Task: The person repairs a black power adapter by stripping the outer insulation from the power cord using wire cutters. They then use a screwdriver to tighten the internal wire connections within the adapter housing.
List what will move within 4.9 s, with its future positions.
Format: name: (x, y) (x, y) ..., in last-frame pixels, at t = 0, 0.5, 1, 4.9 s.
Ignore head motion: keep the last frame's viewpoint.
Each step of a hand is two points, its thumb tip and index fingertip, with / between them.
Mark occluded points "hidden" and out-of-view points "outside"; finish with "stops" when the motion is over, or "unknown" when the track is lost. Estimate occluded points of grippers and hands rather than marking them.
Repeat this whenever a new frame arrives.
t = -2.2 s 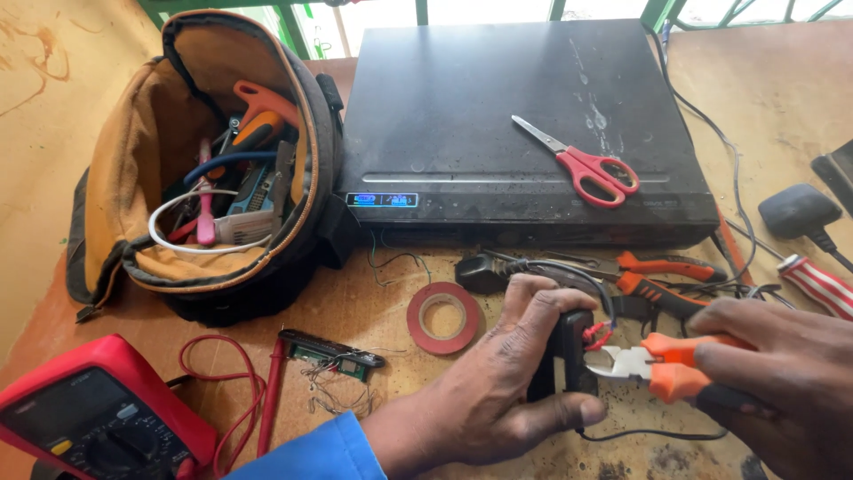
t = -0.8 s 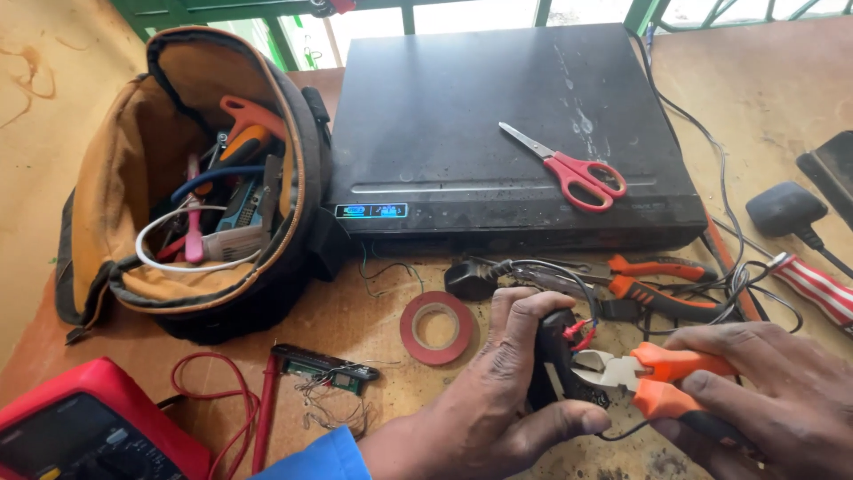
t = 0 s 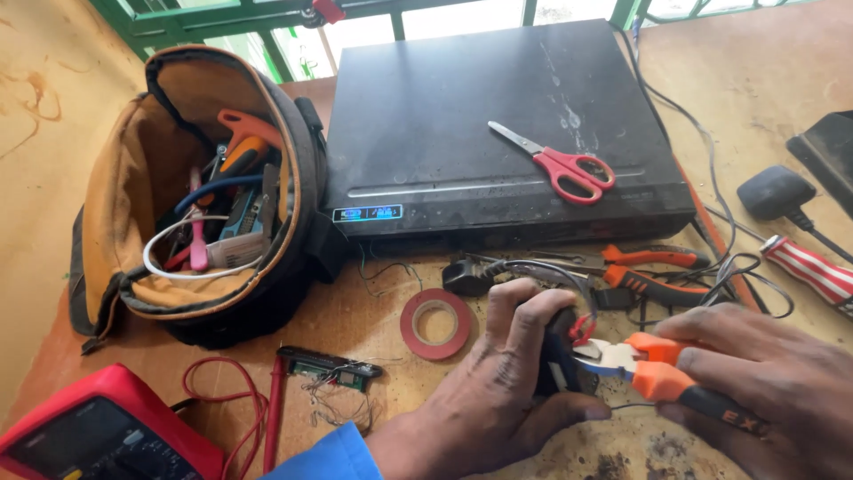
black power adapter: (562, 357) (562, 360) (556, 356) (535, 342)
short black power cord with plug: (526, 265) (521, 264) (518, 258) (497, 254)
left hand: (602, 411)/(570, 294) (596, 426)/(573, 299) (607, 404)/(564, 293) (531, 343)/(566, 299)
right hand: (655, 400)/(652, 374) (651, 388)/(669, 364) (652, 396)/(676, 366) unknown

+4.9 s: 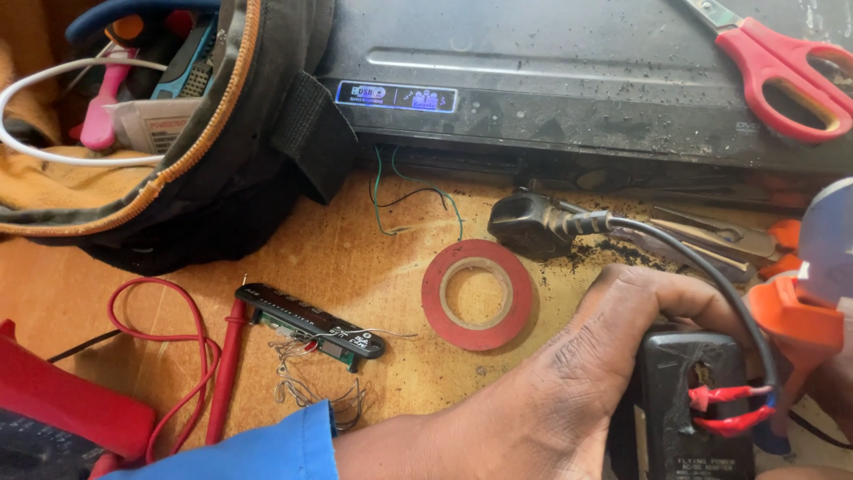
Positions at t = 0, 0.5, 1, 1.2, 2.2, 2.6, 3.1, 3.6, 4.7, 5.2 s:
black power adapter: (690, 413) (699, 419) (712, 457) (727, 467) outside outside outside outside outside outside
short black power cord with plug: (640, 229) (649, 231) (655, 248) (672, 254) (648, 252) (679, 276) (694, 298) (704, 296) (701, 287) (687, 311)
left hand: (720, 446)/(751, 336) (725, 461)/(754, 350) outside/(735, 336) outside/(754, 349) (785, 479)/(741, 417) outside/(733, 451) outside/(803, 447) outside/(824, 419) outside/(819, 403) outside/(843, 441)

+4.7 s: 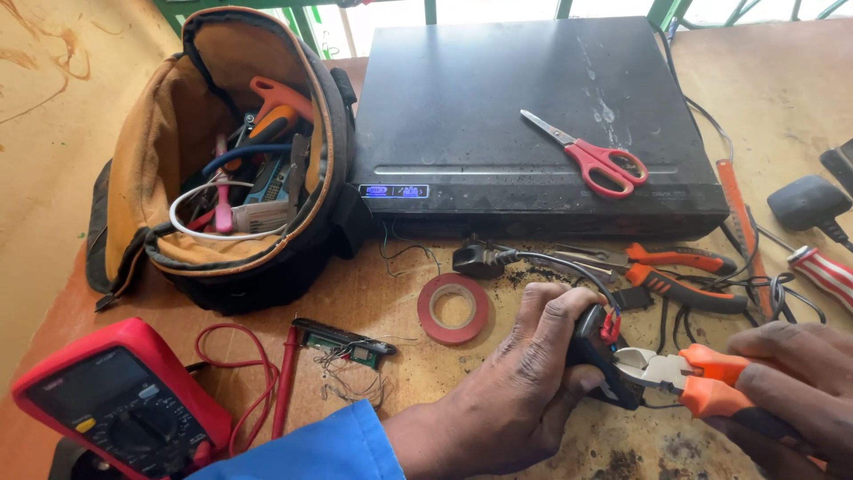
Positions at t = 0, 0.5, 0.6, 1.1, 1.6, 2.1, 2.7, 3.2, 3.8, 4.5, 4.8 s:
black power adapter: (604, 360) (610, 372) (609, 373) (605, 363) (581, 330) (582, 321) (584, 326) (589, 338) (591, 349) (582, 333) (577, 324)
orange-handled wire cutters: (704, 380) (720, 385) (715, 383) (706, 385) (694, 369) (696, 352) (697, 344) (689, 349) (696, 351) (688, 365) (681, 366)
short black power cord with plug: (544, 257) (540, 270) (541, 270) (538, 261) (524, 242) (525, 242) (527, 241) (531, 250) (530, 253) (526, 245) (528, 241)
left hand: (588, 370)/(601, 302) (606, 385)/(613, 317) (605, 386)/(612, 317) (596, 376)/(601, 309) (581, 347)/(572, 272) (580, 343)/(576, 273) (581, 350)/(576, 273) (581, 360)/(584, 287) (587, 363)/(591, 297) (576, 351)/(580, 287) (575, 349)/(570, 280)
right hand: (693, 411)/(716, 392) (752, 417)/(722, 368) (738, 437)/(727, 399) (689, 411)/(720, 388) (698, 403)/(720, 395) (733, 380)/(738, 304) (727, 390)/(730, 331) (703, 389)/(732, 360) (711, 383)/(741, 356) (689, 388)/(738, 391) (675, 389)/(746, 402)

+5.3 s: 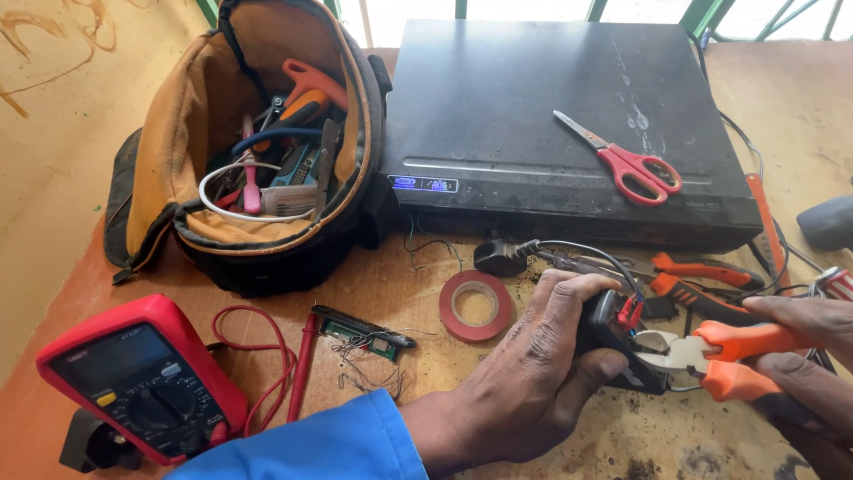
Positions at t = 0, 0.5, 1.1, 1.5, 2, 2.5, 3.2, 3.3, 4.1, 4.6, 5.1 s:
black power adapter: (616, 341) (617, 346) (602, 324) (616, 332) (619, 338) (611, 332) (621, 333) (623, 335) (596, 304) (578, 340) (600, 379)
orange-handled wire cutters: (720, 360) (718, 373) (704, 367) (714, 371) (716, 371) (710, 371) (715, 368) (718, 368) (748, 326) (639, 280) (645, 287)
short black power cord with plug: (560, 243) (563, 246) (554, 230) (562, 239) (567, 248) (562, 244) (567, 250) (567, 251) (548, 222) (535, 232) (557, 244)
left hand: (615, 356)/(617, 286) (615, 360)/(621, 290) (606, 339)/(603, 274) (619, 348)/(613, 276) (621, 355)/(624, 283) (610, 353)/(612, 285) (632, 359)/(620, 288) (635, 362)/(624, 289) (601, 328)/(587, 272) (565, 320)/(560, 302) (590, 335)/(596, 324)
right hand: (770, 363)/(758, 304) (710, 409)/(725, 373) (729, 409)/(725, 384) (762, 373)/(740, 329) (731, 403)/(759, 387) (700, 409)/(711, 378) (711, 405)/(752, 385) (710, 413)/(741, 380) (717, 364)/(726, 333) (635, 317)/(655, 328) (598, 309)/(611, 309)

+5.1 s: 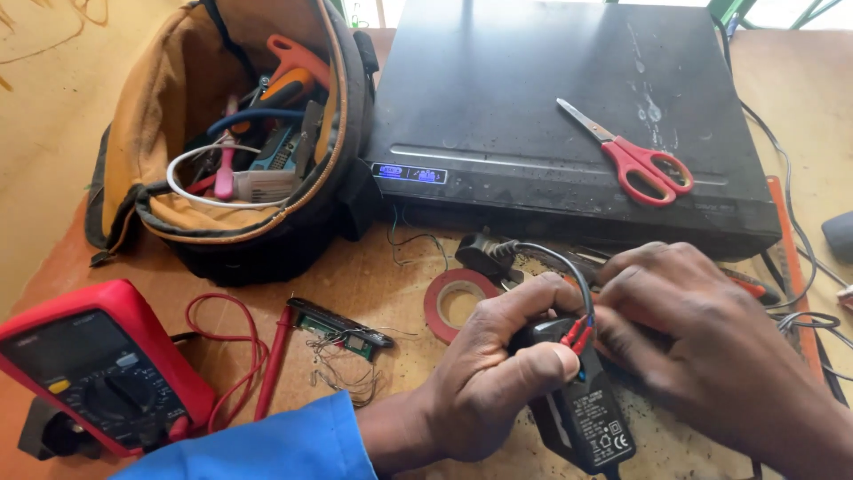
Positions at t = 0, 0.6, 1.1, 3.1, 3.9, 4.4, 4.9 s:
black power adapter: (581, 407) (581, 368) (588, 413) (589, 453) stops
orange-handled wire cutters: (628, 302) (609, 320) stops
short black power cord with plug: (544, 251) (554, 226) (551, 254) (640, 381) (620, 329) (615, 326) (611, 330)
left hand: (571, 356)/(583, 342) (565, 294)/(558, 323) (566, 332)/(556, 366) (652, 469)/(698, 472) (608, 413)/(675, 355) (606, 420)/(672, 351) (598, 421)/(664, 344)
right hand: (592, 321)/(606, 321) (678, 397)/(642, 362) (807, 193)/(827, 179) outside/(826, 221) (825, 229)/(841, 237) outside outside

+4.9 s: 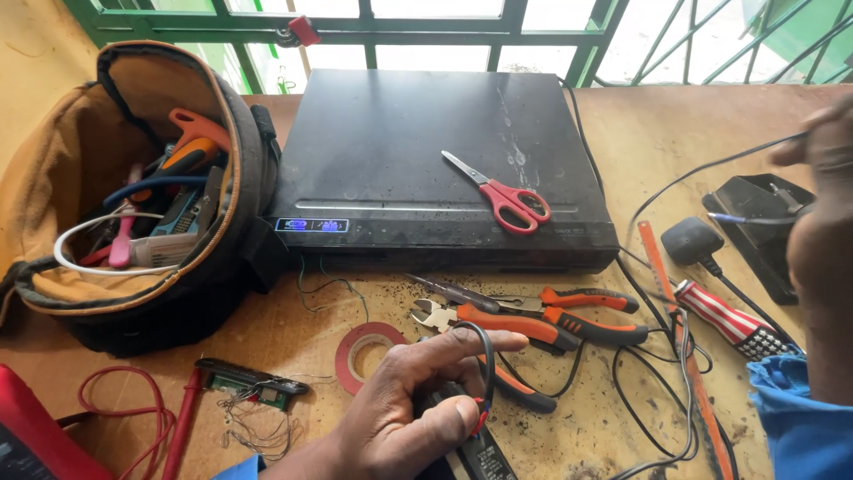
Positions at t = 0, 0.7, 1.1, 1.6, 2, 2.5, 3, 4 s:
black power adapter: (469, 447) (483, 442) (491, 406) (493, 377) (502, 374) (508, 388) (509, 371) (500, 382)
short black power cord with plug: (480, 333) (456, 325) (446, 302) (440, 298) (440, 293) hidden hidden hidden
left hand: (471, 411)/(525, 339) (467, 386)/(518, 334) (454, 356)/(481, 299) (453, 369)/(457, 290) (477, 382)/(443, 326) (490, 408)/(468, 345) (455, 374)/(461, 368) (452, 333)/(422, 360)
right hand: (818, 125)/(774, 172) (648, 210)/(643, 172) (638, 296)/(615, 270) (525, 428)/(507, 339) (531, 407)/(528, 332) (553, 404)/(538, 341) (551, 402)/(533, 326) (536, 419)/(524, 357)

